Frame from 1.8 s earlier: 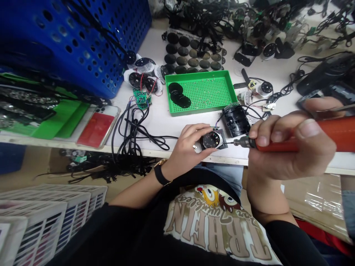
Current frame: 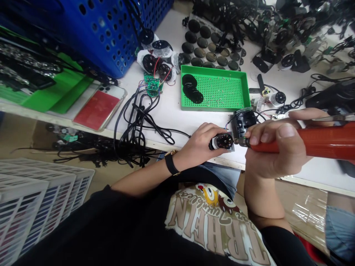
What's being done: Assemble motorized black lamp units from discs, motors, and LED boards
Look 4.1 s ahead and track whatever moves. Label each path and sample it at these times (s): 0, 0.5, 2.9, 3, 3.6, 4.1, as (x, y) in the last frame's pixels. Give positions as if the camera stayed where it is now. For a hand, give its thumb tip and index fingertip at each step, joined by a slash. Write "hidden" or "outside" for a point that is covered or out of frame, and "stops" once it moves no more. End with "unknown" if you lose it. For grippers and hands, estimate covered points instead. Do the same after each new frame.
orange electric screwdriver: (316, 142) (313, 136) outside stops
black perforated disc: (224, 141) (224, 141) (177, 204) hidden (149, 69) (152, 59)
wired motor and LED module: (218, 143) (218, 144) (214, 207) hidden (160, 83) (153, 65)
black power cord with plug: hidden hidden (263, 149) (261, 152) (269, 154) (263, 159)
left hand: (229, 151)/(229, 134) (227, 149)/(230, 134) (184, 227)/(173, 135) unknown
right hand: (280, 125)/(286, 129) (264, 119)/(275, 118) (291, 138)/(281, 132) (267, 146)/(262, 142) (288, 152)/(284, 154) (189, 160)/(186, 147)

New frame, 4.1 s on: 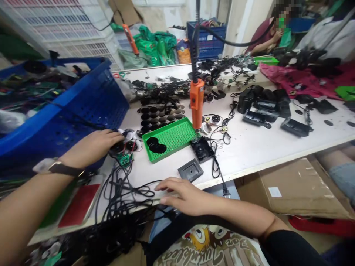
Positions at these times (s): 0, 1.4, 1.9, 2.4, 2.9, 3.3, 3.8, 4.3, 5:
black lamp housing: (202, 149) (191, 180) (175, 192) (174, 187) (181, 185) (187, 182) (191, 179) (194, 180) (195, 184)
wired motor module with black disc: (215, 120) (215, 120) (217, 118) (289, 71) (226, 131) (182, 172) (187, 168) stops
black power cord with plug: (216, 167) (214, 164) (211, 153) stops
left hand: (122, 140)/(121, 138) (182, 164)/(194, 165) (165, 177)/(174, 171) (163, 172)/(173, 168) (171, 170)/(184, 166) (178, 171)/(178, 164) (181, 169)/(179, 159) (182, 168)/(182, 163) (182, 173)/(182, 161)
right hand: (158, 202)/(153, 192) (219, 132)/(219, 134) (216, 123)/(214, 115) (289, 73)/(279, 71) unknown

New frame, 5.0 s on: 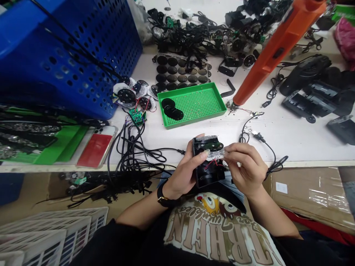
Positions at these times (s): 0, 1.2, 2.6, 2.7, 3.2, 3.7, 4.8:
black lamp housing: (209, 162) (206, 160) (206, 153) (205, 153) (204, 151) (203, 153) (201, 154)
wired motor module with black disc: (215, 150) (211, 153) (209, 150) (206, 150) (203, 150) (204, 149) (202, 153)
left hand: (206, 151)/(204, 135) (205, 147)/(205, 134) (189, 134)/(213, 133) (188, 133)/(212, 134) (187, 133)/(209, 134) (187, 132)/(207, 135) (199, 140)/(199, 141)
right hand: (227, 155)/(223, 158) (221, 158)/(220, 163) (215, 143)/(220, 145) (213, 143)/(218, 145) (210, 143)/(213, 145) (209, 141)/(213, 144) (209, 147)/(212, 150)

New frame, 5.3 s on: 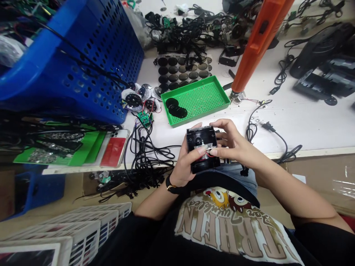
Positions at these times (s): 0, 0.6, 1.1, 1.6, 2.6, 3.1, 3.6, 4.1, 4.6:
wired motor module with black disc: (205, 150) (207, 154) (206, 149) (203, 149) (201, 152) (198, 150) (200, 147) stops
left hand: (206, 147)/(204, 130) (212, 155)/(201, 127) (205, 142)/(205, 133) (199, 140)/(202, 132) (183, 131)/(198, 130) (183, 129)/(200, 129) (185, 129)/(202, 128) stops
right hand: (208, 152)/(212, 127) (211, 158)/(204, 136) (217, 133)/(204, 135) (208, 142)/(202, 131) (211, 147)/(210, 155) (206, 144)/(209, 149) (207, 142)/(211, 146) (207, 140)/(210, 142) (205, 140)/(208, 142)

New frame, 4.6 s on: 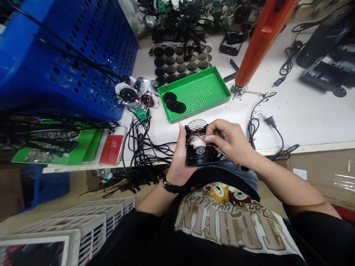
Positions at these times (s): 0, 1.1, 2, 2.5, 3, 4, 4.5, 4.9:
wired motor module with black disc: (198, 143) (202, 145) (203, 149) (204, 151) (205, 152) (200, 147) stops
left hand: (185, 123)/(201, 130) (198, 134)/(200, 130) (207, 147)/(199, 124) (212, 154)/(200, 126) (219, 165)/(201, 125) unknown
right hand: (205, 137)/(209, 139) (213, 137)/(214, 137) (206, 147)/(200, 129) (207, 152)/(201, 131) (208, 151)/(202, 133) (209, 145)/(201, 140) (202, 147)/(198, 152) (208, 148)/(199, 156)

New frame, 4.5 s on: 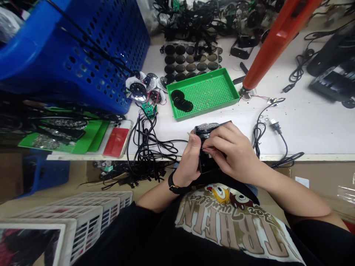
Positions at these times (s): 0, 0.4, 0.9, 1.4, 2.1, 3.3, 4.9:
black lamp housing: (207, 148) (207, 148) (207, 145) (205, 144) (206, 146) (204, 141) (199, 138)
wired motor module with black disc: (207, 150) (208, 148) (210, 147) (209, 145) (208, 148) (207, 147) (199, 141)
left hand: (196, 128)/(208, 132) (193, 130)/(203, 135) (191, 127)/(208, 134) (190, 125)/(205, 129) (195, 129)/(206, 139) (212, 144)/(206, 123) (190, 128)/(200, 124)
right hand: (210, 146)/(205, 151) (215, 147)/(206, 155) (213, 142)/(209, 149) (214, 140)/(207, 147) (212, 142)/(204, 150) (211, 144)/(205, 126) (213, 148)/(209, 145)

